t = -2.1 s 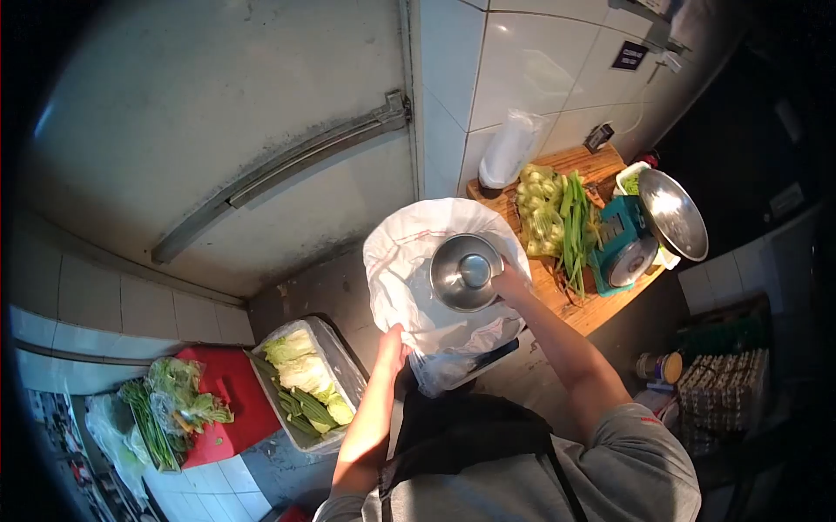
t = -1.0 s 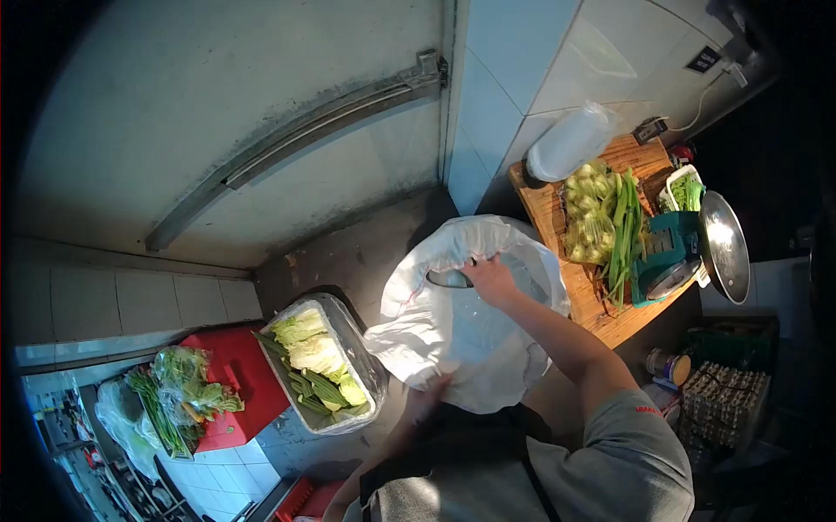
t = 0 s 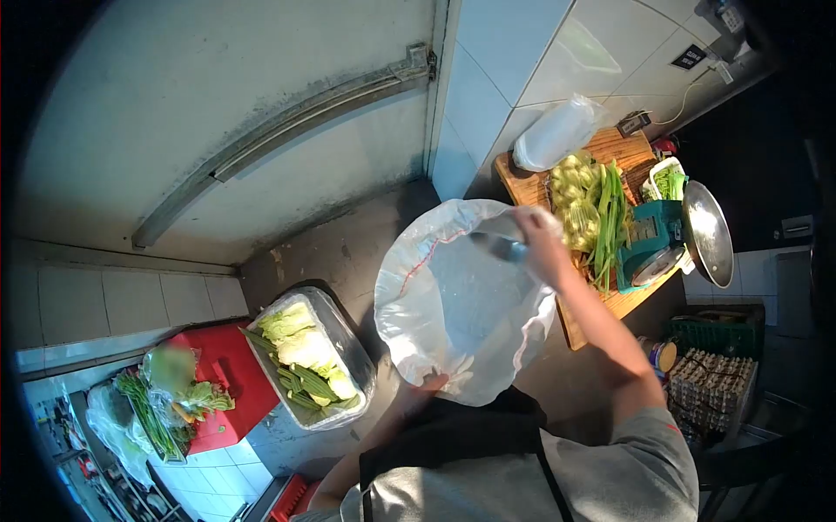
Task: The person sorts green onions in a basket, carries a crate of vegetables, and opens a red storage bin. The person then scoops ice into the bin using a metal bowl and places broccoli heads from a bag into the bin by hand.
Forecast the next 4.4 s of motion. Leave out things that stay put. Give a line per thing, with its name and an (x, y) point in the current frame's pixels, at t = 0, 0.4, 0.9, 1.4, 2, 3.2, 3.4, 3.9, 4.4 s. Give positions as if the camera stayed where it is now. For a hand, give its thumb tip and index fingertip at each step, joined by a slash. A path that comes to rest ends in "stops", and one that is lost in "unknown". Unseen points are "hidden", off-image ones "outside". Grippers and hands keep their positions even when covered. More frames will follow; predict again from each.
round metal bowl: (500, 247) (489, 312) (451, 276) (427, 256) (457, 281) (490, 302) (513, 291) (498, 321) (397, 498)
white woven sack with red stitching: (464, 300) (469, 297) (463, 297) (452, 306) (459, 307) (472, 318) (473, 325) stops
left hand: (446, 375)/(443, 358) (457, 375)/(451, 362) (452, 361)/(449, 355) (432, 377)/(431, 370) (444, 377)/(442, 377) (470, 400)/(459, 389) (463, 450)/(427, 433) outside outside
right hand: (516, 240)/(510, 215) (494, 299)/(501, 291) (466, 289)/(451, 270) (445, 257)/(428, 245) (474, 289)/(471, 280) (516, 302)/(505, 301) (542, 303)/(529, 293) (539, 331)/(523, 329) (434, 499)/(423, 490)

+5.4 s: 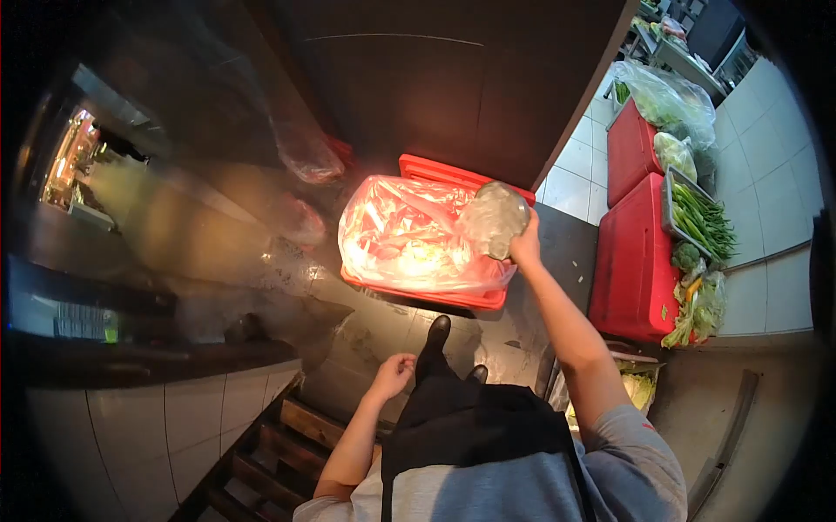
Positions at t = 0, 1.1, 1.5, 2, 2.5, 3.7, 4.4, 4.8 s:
round metal bowl: (498, 222) outside outside outside hidden outside outside outside
left hand: (411, 366)/(413, 358) (547, 390)/(554, 388) (581, 506)/(593, 501) outside outside outside outside (467, 484)/(464, 476)
right hand: (516, 237)/(527, 210) outside outside outside outside outside outside outside

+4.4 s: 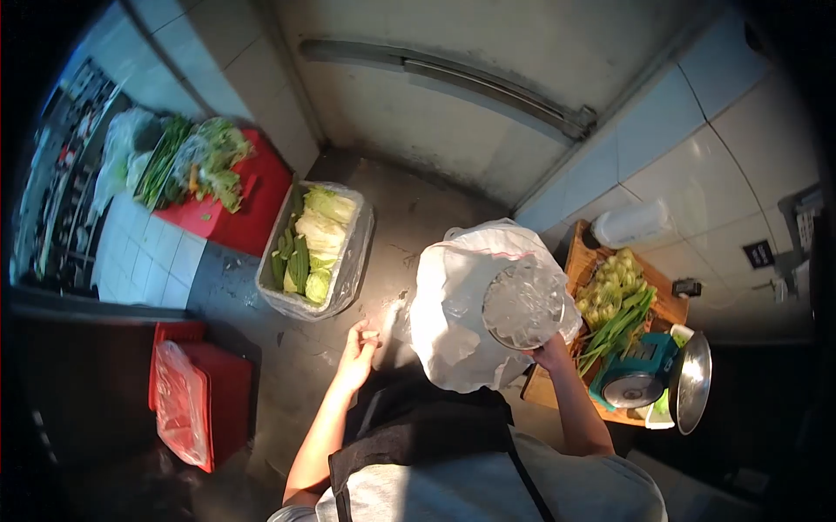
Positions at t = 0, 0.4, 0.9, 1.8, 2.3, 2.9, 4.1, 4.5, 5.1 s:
round metal bowl: (524, 307) (468, 326) (170, 386) (119, 386) (140, 331) (523, 358) (491, 281) (484, 289) (465, 304)
left hand: (374, 340)/(367, 322) (303, 454)/(301, 450) (280, 488)/(280, 484) (273, 487)/(276, 485) (226, 463)/(225, 458) (311, 390)/(312, 366) (454, 337)/(462, 333) (459, 340)/(465, 338) (451, 345)/(456, 345)
right hand: (538, 318)/(527, 314) (488, 353)/(481, 339) (176, 392)/(181, 388) (124, 379)/(113, 375) (154, 350)/(157, 341) (537, 388)/(567, 370) (500, 282)/(505, 260) (492, 289)/(493, 267) (486, 315)/(484, 293)

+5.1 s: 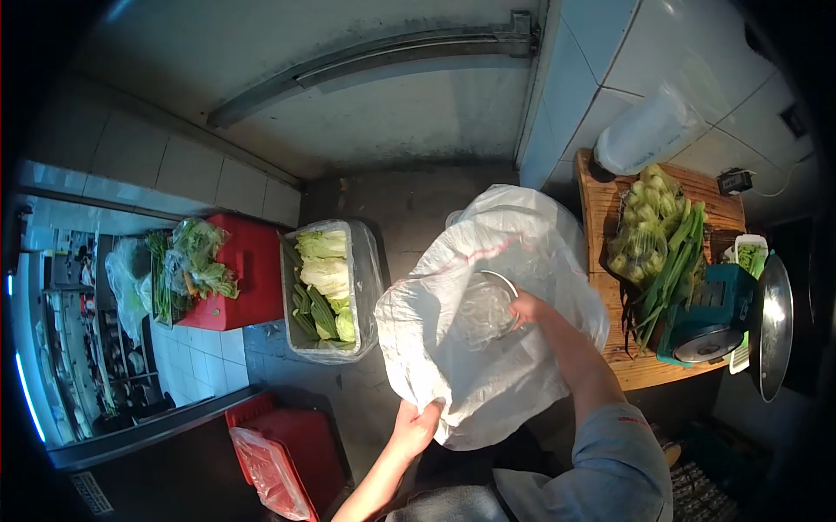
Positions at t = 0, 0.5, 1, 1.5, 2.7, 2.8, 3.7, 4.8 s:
round metal bowl: (482, 307) (517, 308) (476, 379) (250, 494) (230, 468) (224, 472) (245, 451) hidden
white woven sack with red stitching: (487, 317) (493, 322) (495, 321) (495, 321) (495, 321) (495, 321) (495, 321) (494, 301)
left hand: (438, 404)/(443, 403) (423, 416)/(430, 402) (372, 452)/(365, 437) outside outside outside (252, 489)/(250, 484) (395, 323)/(402, 297)
right hand: (509, 311)/(500, 284) (546, 327)/(535, 314) (524, 418)/(503, 385) (267, 512)/(265, 495) (233, 463)/(224, 464) (224, 464)/(218, 467) (273, 480)/(268, 461) (520, 245)/(525, 217)

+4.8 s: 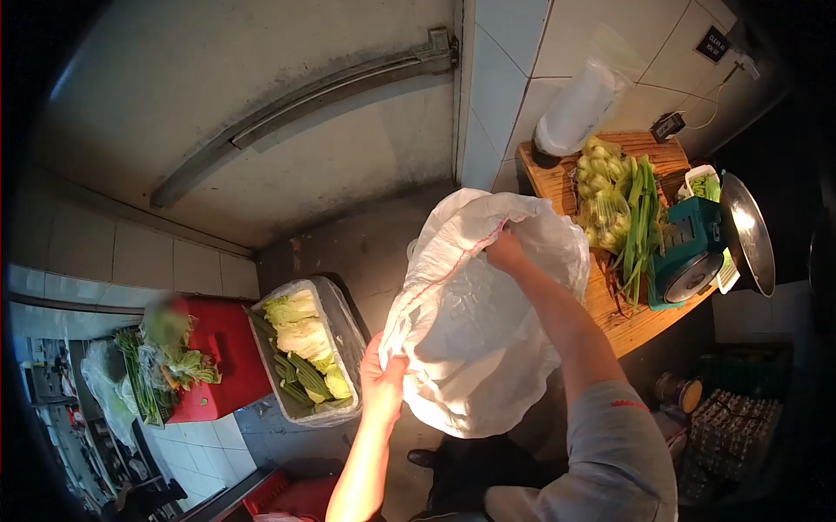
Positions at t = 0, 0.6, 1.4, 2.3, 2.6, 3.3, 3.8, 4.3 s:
round metal bowl: hidden (497, 309) (477, 332) (522, 312) (530, 367) outside outside outside
white woven sack with red stitching: (483, 311) (498, 319) (489, 314) (475, 316) (475, 316) (475, 316) hidden hidden
left hand: (401, 357)/(401, 330) (421, 388)/(426, 363) (414, 372)/(421, 351) (374, 421)/(350, 388) (340, 480)/(322, 462) outside outside outside
right hand: (490, 251)/(486, 223) (500, 312)/(488, 291) (476, 322)/(473, 303) (557, 341)/(542, 329) (574, 403)/(546, 368) outside outside outside

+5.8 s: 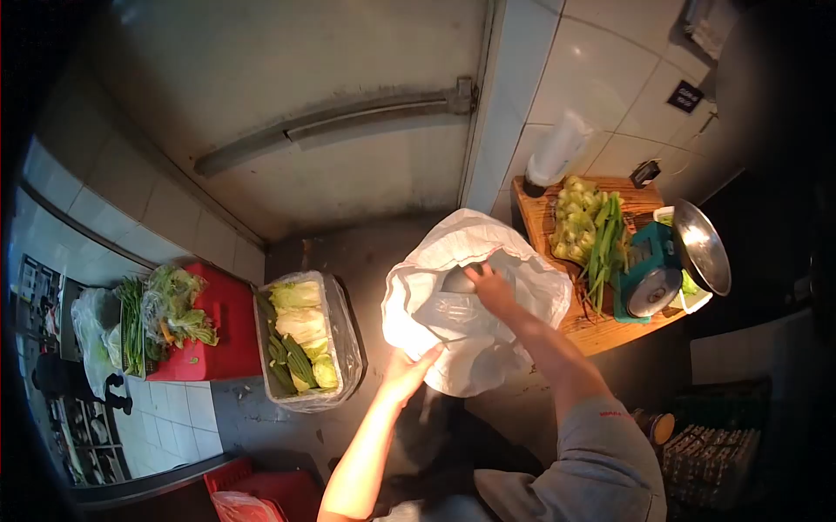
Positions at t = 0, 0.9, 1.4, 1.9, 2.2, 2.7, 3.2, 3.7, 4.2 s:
round metal bowl: (461, 279) (500, 306) (476, 312) (450, 318) (486, 311) (537, 317) (278, 486) outside outside
white woven sack with red stitching: (474, 301) (484, 320) (474, 315) (462, 316) (477, 308) (475, 297) (475, 297) hidden hidden
left hand: (437, 349)/(430, 341) (454, 366)/(456, 370) (437, 377)/(441, 383) (442, 358)/(443, 334) (445, 363)/(440, 338) (356, 461)/(339, 449) outside outside outside
right hand: (481, 286)/(468, 270) (510, 324)/(515, 295) (458, 292)/(455, 290) (461, 309)/(454, 303) (508, 329)/(503, 325) (568, 353)/(548, 330) (322, 510)/(306, 489) outside (224, 520)/(213, 519)

